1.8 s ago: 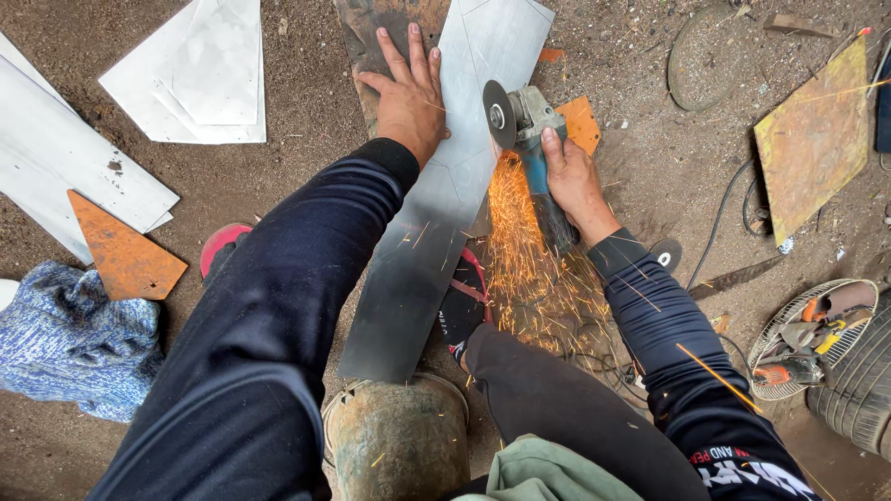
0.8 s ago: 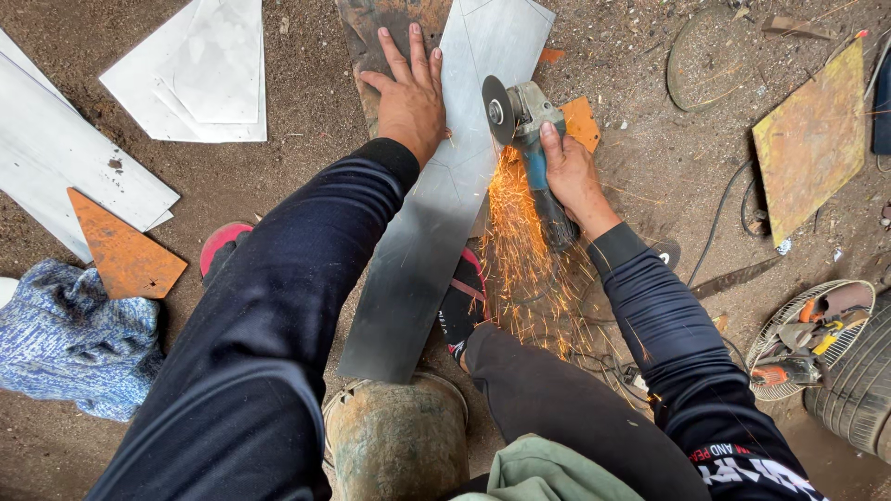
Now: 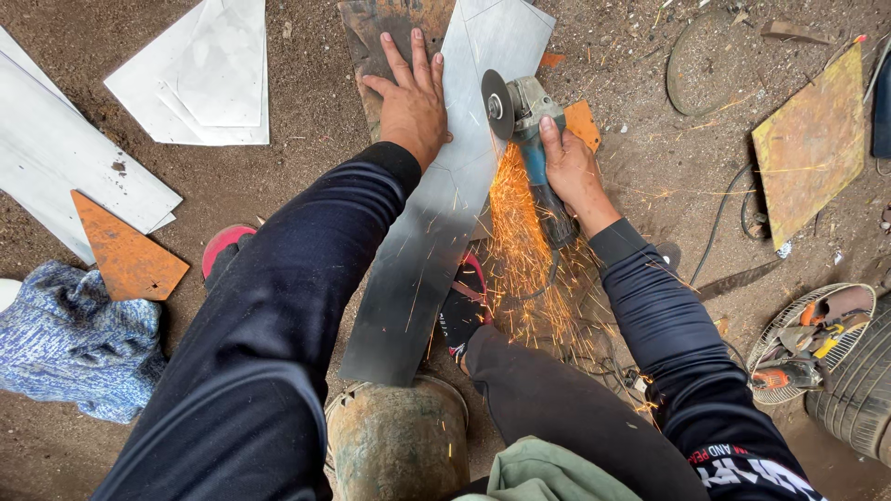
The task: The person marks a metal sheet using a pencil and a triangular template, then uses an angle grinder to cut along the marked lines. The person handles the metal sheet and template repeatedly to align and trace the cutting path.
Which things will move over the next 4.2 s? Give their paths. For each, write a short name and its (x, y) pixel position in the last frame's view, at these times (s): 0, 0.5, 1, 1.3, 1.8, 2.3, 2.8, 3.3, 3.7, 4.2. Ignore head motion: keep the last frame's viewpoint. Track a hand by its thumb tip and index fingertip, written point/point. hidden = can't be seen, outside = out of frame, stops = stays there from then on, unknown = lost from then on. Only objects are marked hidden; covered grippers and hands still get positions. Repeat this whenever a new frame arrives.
blue and grey angle grinder: (533, 147) (532, 144) (531, 141) (532, 137) (534, 141) (535, 148) (533, 136) (532, 131) stops
right hand: (545, 121)/(550, 148) (544, 117)/(547, 146) (542, 116)/(547, 145) (542, 110)/(548, 143) (544, 113)/(547, 146) (544, 116)/(549, 151) (545, 106)/(547, 141) (543, 101)/(545, 133) stops

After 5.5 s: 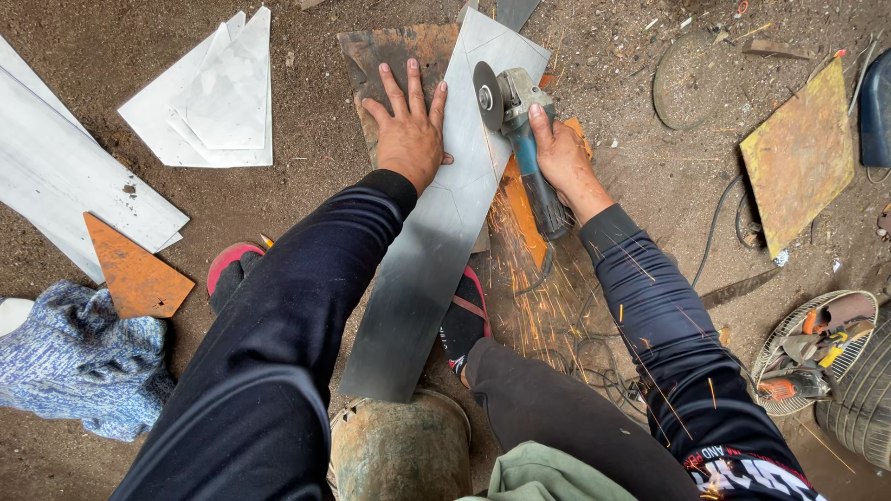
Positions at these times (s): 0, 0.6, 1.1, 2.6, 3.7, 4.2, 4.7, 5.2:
blue and grey angle grinder: (525, 139) (523, 133) (522, 129) (519, 123) (521, 114) (521, 121) (523, 111) (521, 109)
right hand: (535, 110)/(533, 143) (533, 102)/(529, 130) (532, 98)/(529, 124) (528, 86)/(528, 119) (527, 75)/(529, 114) (531, 84)/(530, 121) (531, 72)/(532, 117) (528, 67)/(529, 110)

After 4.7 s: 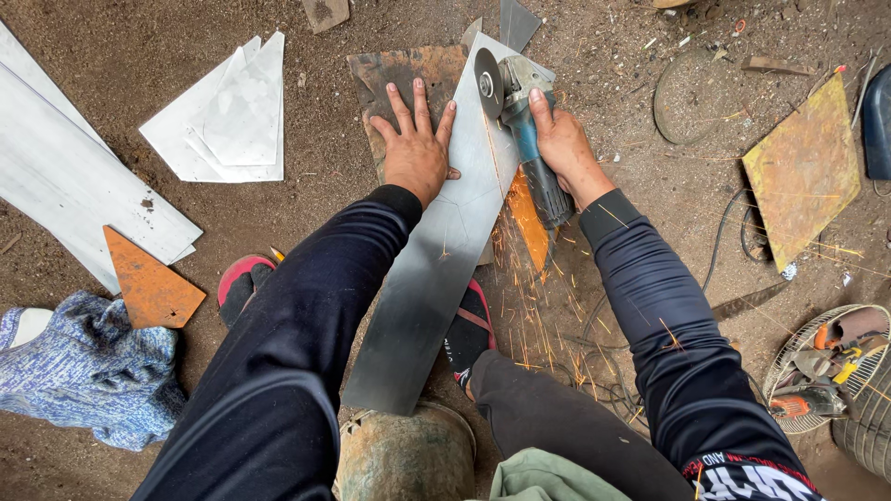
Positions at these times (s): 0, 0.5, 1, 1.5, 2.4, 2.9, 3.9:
blue and grey angle grinder: (526, 128) (524, 127) (523, 124) (521, 119) (520, 120) (520, 118) (575, 251)
left hand: (458, 170)/(452, 101) (458, 171)/(452, 103) (457, 172)/(451, 103) (457, 172)/(451, 102) (457, 172)/(452, 104) (458, 171)/(451, 103) (384, 302)/(377, 301)
right hand: (533, 91)/(535, 134) (530, 87)/(532, 127) (531, 83)/(529, 127) (528, 76)/(528, 116) (528, 79)/(524, 116) (525, 74)/(527, 119) (607, 230)/(574, 247)

